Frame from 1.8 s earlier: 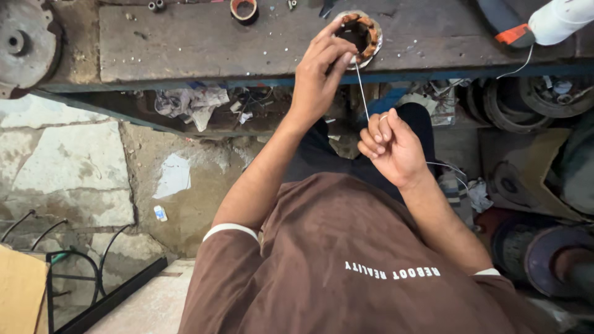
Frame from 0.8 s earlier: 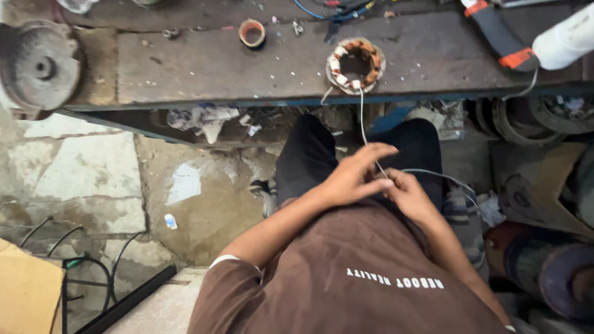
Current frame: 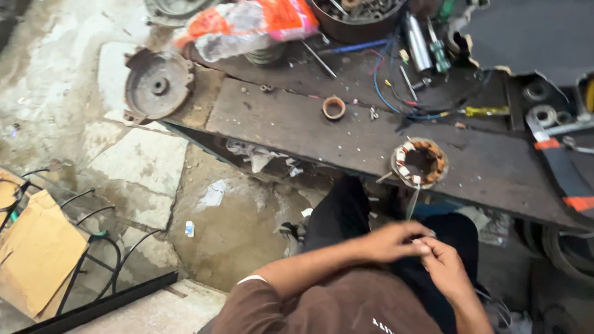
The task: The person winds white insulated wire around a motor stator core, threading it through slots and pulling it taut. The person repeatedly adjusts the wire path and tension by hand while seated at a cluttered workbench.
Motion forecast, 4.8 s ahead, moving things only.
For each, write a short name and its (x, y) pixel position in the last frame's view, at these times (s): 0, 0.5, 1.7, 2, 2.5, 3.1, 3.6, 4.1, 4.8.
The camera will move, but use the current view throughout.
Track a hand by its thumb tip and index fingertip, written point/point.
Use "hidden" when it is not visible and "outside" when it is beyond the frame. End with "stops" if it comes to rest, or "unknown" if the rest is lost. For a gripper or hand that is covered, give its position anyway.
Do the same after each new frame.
white binding cord with copper wire tip: (411, 215) (425, 222) (413, 212) (420, 217) (399, 234) (399, 207) (396, 197) (388, 171) (385, 183)
left hand: (426, 251)/(431, 236) (388, 187)/(376, 190) (386, 192)/(381, 199) (389, 196)/(385, 189) (396, 210)/(389, 211) (422, 241)/(427, 222) (418, 231)/(417, 224) (386, 180)/(383, 179) (394, 219)/(391, 215)
right hand: (422, 248)/(415, 250) (485, 257)/(484, 257) (446, 242)/(443, 241) (468, 238)/(458, 242) (434, 245)/(429, 239) (414, 235)/(422, 231) (408, 238)/(418, 209) (441, 228)/(430, 222) (476, 163)/(478, 155)

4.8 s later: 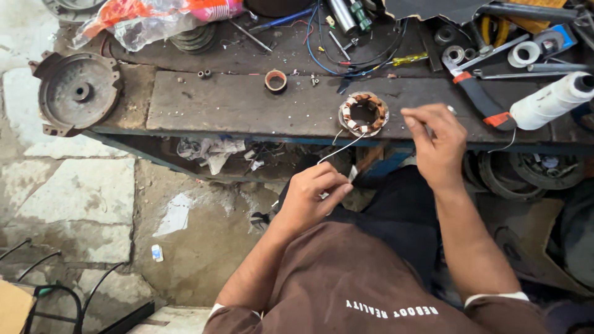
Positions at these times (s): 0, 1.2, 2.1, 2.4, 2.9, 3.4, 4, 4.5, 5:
white binding cord with copper wire tip: (332, 155) (321, 152) (329, 158) (334, 152) (347, 161) (334, 149) (387, 138) (377, 144) (402, 153)
left hand: (348, 188)/(344, 184) (296, 94)/(290, 94) (347, 119)/(348, 93) (363, 111)/(365, 105) (371, 118)/(368, 113) (390, 88)/(390, 63) (525, 82)/(557, 37) unknown
right hand: (407, 118)/(407, 109) (365, 115)/(365, 108) (363, 119)/(361, 115) (371, 118)/(370, 112) (363, 138)/(361, 148) (418, 176)/(416, 183) (531, 239)/(548, 243) (385, 171)/(383, 181) (464, 203)/(459, 208)

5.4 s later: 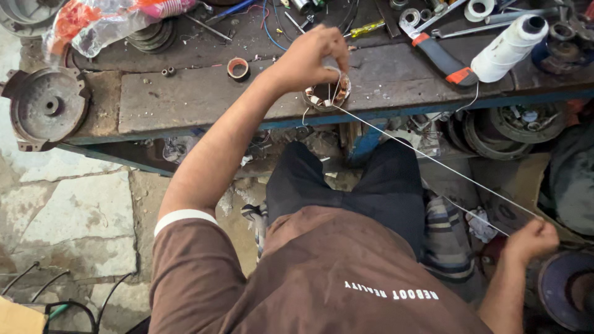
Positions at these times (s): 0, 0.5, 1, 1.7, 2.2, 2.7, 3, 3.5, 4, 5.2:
white binding cord with copper wire tip: (408, 147) (401, 169) (360, 148) (339, 137) (339, 137) (335, 133) (329, 134) (332, 132) (332, 133) (337, 133)
left hand: (339, 76)/(340, 70) (323, 98)/(331, 93) (326, 109)/(325, 103) (325, 107)/(321, 102) (319, 108)/(315, 94) (319, 109)/(322, 100) stops
right hand: (541, 217)/(534, 228) (535, 227)/(529, 230) (382, 150)/(384, 147) (347, 152)/(343, 159) (354, 161)/(351, 166) (348, 155)/(345, 165) (345, 151)/(340, 164) (350, 144)/(346, 156) (349, 144)/(345, 156) (359, 137)/(354, 149)

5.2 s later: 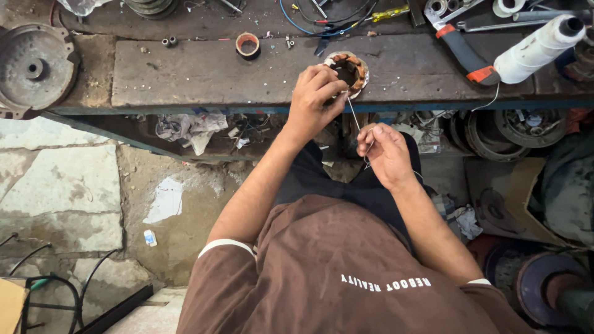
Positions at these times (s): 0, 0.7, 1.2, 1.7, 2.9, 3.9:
white binding cord with copper wire tip: (357, 123) (359, 125) (358, 129) (362, 142) (355, 157) (326, 136)
left hand: (345, 96)/(344, 87) (345, 99)/(348, 82) (348, 110)/(353, 88) (359, 165)/(353, 140) (358, 160)/(365, 165) (280, 118)/(287, 132)
right hand: (379, 129)/(372, 141) (382, 134)/(378, 149) (377, 142)/(376, 158) (381, 160)/(373, 160) (388, 148)/(387, 164) (406, 165)/(402, 169)

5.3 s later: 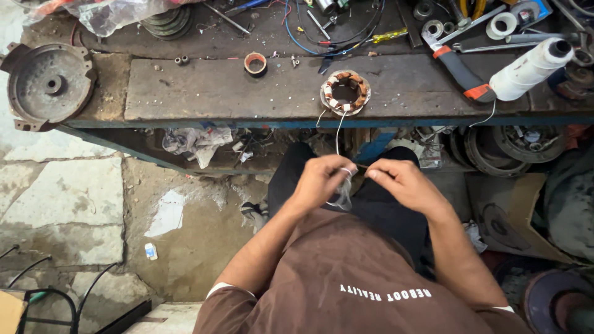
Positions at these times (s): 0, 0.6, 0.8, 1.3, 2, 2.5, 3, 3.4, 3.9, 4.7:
white binding cord with copper wire tip: (342, 181) (344, 176) (339, 185) (326, 176) (329, 177) (333, 177) (319, 161) (316, 184) (322, 182) (338, 128)
left hand: (352, 168)/(352, 165) (352, 188)/(349, 180) (349, 187)/(346, 179) (334, 176)/(335, 166) (300, 159)/(300, 152) (301, 157)/(301, 150) (298, 155)/(300, 150) (289, 142)/(283, 122) (344, 100)/(346, 91) (316, 67)/(321, 62)
right hand: (372, 172)/(368, 172) (393, 104)/(384, 97) (388, 95)/(373, 90) (376, 78)/(379, 74) (357, 89)/(355, 85) (353, 92)/(350, 89) (347, 99)/(344, 95) (344, 105)/(342, 100) (344, 111)/(345, 97) (383, 115)/(382, 114)

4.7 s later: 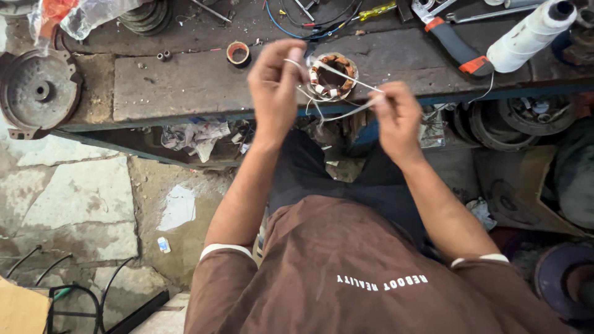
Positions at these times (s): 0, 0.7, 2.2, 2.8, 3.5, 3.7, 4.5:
white binding cord with copper wire tip: (329, 116) (369, 157) (382, 132) (378, 140) (305, 116) (294, 152) (366, 106)
left hand: (300, 54)/(304, 47) (258, 139)/(262, 127) unknown
right hand: (377, 98)/(377, 97) (503, 164)/(495, 164) (495, 208)/(495, 208) (458, 160)/(466, 161) (347, 135)/(342, 131) (366, 121)/(360, 122) (393, 117)/(388, 120)

